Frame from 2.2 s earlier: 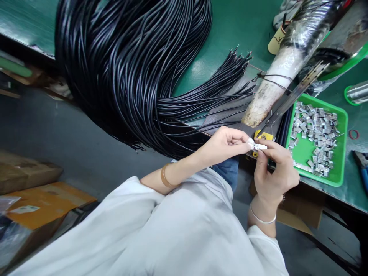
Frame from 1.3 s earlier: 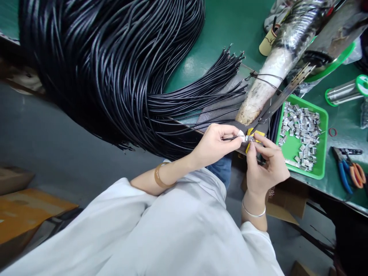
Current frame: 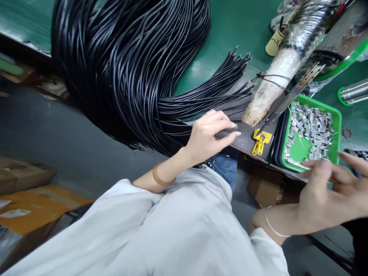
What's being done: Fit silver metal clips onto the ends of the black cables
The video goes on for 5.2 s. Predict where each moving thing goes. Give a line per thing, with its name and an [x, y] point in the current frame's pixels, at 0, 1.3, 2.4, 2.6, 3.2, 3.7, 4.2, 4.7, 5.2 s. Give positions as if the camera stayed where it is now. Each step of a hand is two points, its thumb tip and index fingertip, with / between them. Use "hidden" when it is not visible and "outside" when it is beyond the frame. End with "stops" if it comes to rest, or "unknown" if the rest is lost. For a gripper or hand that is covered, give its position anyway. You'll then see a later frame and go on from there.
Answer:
black cable: [233, 115] [236, 142] [246, 151] [245, 152] [236, 141] [237, 139] [237, 137] [240, 135] [238, 139]
silver metal clip: hidden [299, 147] [256, 146] [257, 147] [261, 143] [258, 139] [256, 137] [260, 136] [259, 139]
thin solder wire: [301, 143] hidden hidden hidden [265, 146] [256, 145] [256, 142] [258, 141] hidden
left hand: [236, 133]/[235, 129] [251, 146]/[248, 145] [252, 151]/[252, 153] [251, 152]/[252, 154] [252, 145]/[249, 146] [252, 143]/[251, 144] [252, 141]/[251, 142] [254, 138]/[253, 140] [252, 142]/[252, 143]
right hand: [316, 163]/[338, 156] [299, 148]/[303, 149] [256, 151]/[258, 148] [256, 150]/[258, 150] [262, 151]/[267, 150] [253, 151]/[256, 152] [253, 148]/[256, 152] [254, 147]/[257, 150] [255, 148]/[261, 144]

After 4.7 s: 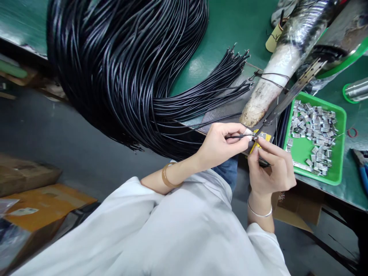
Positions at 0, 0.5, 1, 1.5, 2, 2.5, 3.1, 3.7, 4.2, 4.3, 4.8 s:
black cable: [237, 136] [234, 140] [235, 138] [235, 138] [235, 141] [233, 153] [235, 139] [236, 140] [235, 141] [235, 143] hidden
black cable: [222, 119] [222, 119] [222, 119] [222, 119] [222, 119] [222, 119] [222, 119] [222, 119] [222, 119] [222, 119] [230, 116]
silver metal clip: [259, 137] [257, 140] [258, 137] [258, 140] [257, 142] [256, 153] [254, 138] [257, 137] [256, 142] [255, 143] hidden
thin solder wire: [256, 143] hidden hidden hidden hidden hidden [254, 142] hidden hidden hidden [302, 144]
left hand: [252, 139]/[251, 142] [250, 143]/[250, 145] [250, 141]/[253, 142] [251, 143]/[252, 143] [250, 145]/[248, 146] [252, 156]/[248, 162] [248, 141]/[246, 144] [249, 138]/[247, 146] [247, 141]/[245, 146] [246, 144]/[245, 147] [223, 127]/[225, 122]
right hand: [252, 148]/[255, 151] [253, 149]/[259, 146] [253, 147]/[257, 145] [254, 146]/[256, 145] [255, 149]/[259, 147] [263, 146]/[264, 146] [253, 147]/[255, 147] [254, 145]/[256, 144] [251, 149]/[254, 151] [257, 153]/[259, 153] [297, 149]/[309, 151]

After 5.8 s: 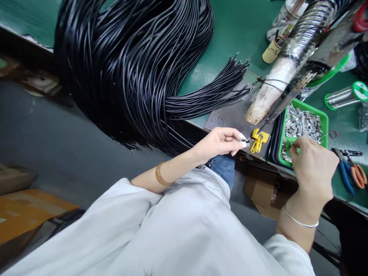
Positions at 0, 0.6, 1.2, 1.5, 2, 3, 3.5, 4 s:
silver metal clip: hidden [304, 150] [260, 143] [257, 143] [258, 143] [255, 142] [261, 140] [257, 137]
thin solder wire: hidden [298, 144] hidden hidden hidden hidden [267, 145] [255, 144]
left hand: [249, 146]/[243, 145] [252, 148]/[247, 148] [257, 150]/[252, 149] [253, 151]/[250, 151] [253, 149]/[251, 151] [252, 143]/[249, 144] [252, 143]/[250, 145] [251, 139]/[249, 143]
right hand: [296, 146]/[297, 149] [309, 148]/[312, 149] [263, 149]/[265, 148] [259, 148]/[261, 148] [263, 148]/[266, 150] [262, 149]/[265, 150] [262, 150]/[267, 150] [253, 149]/[258, 150]

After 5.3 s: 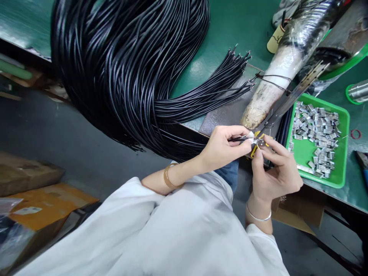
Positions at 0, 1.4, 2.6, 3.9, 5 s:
black cable: [237, 139] [234, 140] [237, 141] [237, 153] [234, 138]
silver metal clip: [259, 142] [257, 141] [260, 141] [260, 156] [257, 139]
thin solder wire: [258, 146] [256, 145] hidden [272, 144] [257, 142]
left hand: [252, 144]/[254, 144] [248, 144]/[253, 144] [249, 144]/[256, 144] [252, 157]/[251, 157] [252, 141]/[249, 146]
right hand: [254, 151]/[259, 151] [253, 149]/[257, 148] [254, 149]/[258, 148] [263, 152]/[268, 153] [256, 148]/[259, 145]

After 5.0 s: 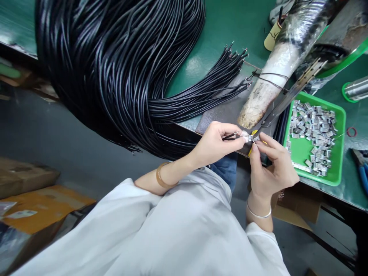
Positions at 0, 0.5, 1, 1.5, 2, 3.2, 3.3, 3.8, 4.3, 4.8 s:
black cable: [231, 137] [231, 138] [227, 153] hidden hidden hidden hidden hidden hidden hidden
silver metal clip: [254, 139] [252, 140] [244, 169] hidden hidden hidden hidden hidden hidden hidden
silver metal clip: hidden hidden hidden [295, 134] [305, 147] [254, 146] [254, 144] [254, 142] [257, 137] [257, 139]
thin solder wire: [254, 142] [253, 144] [335, 169] hidden hidden [265, 135] [265, 135] [266, 135] [270, 138] [274, 141]
left hand: [249, 141]/[246, 146] [249, 144]/[247, 144] [242, 145]/[234, 163] [258, 154]/[245, 142] [251, 151]/[247, 150] [251, 152]/[246, 151] [251, 148]/[248, 151] [248, 145]/[249, 149] [250, 139]/[250, 143] [250, 141]/[249, 144]
right hand: [253, 148]/[256, 145] [250, 151]/[254, 152] [312, 165]/[312, 151] [295, 136]/[299, 137] [292, 147]/[301, 155] [259, 156]/[264, 155] [259, 154]/[262, 154] [250, 152]/[253, 155] [254, 146]/[255, 144] [253, 144]/[256, 146]

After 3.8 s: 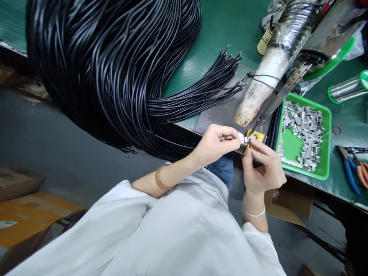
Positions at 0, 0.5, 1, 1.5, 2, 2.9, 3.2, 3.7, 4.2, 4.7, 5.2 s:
silver metal clip: [250, 140] [253, 135] [252, 136] [252, 139] [251, 140] [253, 138] [252, 141] [251, 145] [249, 142] [249, 142] [251, 148]
thin solder wire: [260, 133] [264, 135] [268, 137] [273, 140] [253, 142] [273, 138] [268, 147] [254, 142] [250, 141] [248, 145] [254, 148]
left hand: [244, 143]/[245, 146] [246, 137]/[246, 140] [246, 138]/[245, 142] [243, 141]/[242, 144] [244, 141]/[243, 145] [245, 139]/[244, 143] [243, 142]/[243, 145] [243, 147]/[242, 148] [241, 139]/[239, 144] [243, 139]/[239, 143] [244, 149]/[241, 153]
right hand: [246, 149]/[249, 152] [250, 144]/[250, 141] [249, 141]/[252, 143] [297, 163]/[305, 160] [253, 145]/[255, 144] [300, 158]/[320, 155] [274, 151]/[281, 154] [253, 148]/[256, 151] [248, 148]/[251, 150] [248, 148]/[251, 152] [254, 151]/[259, 154]

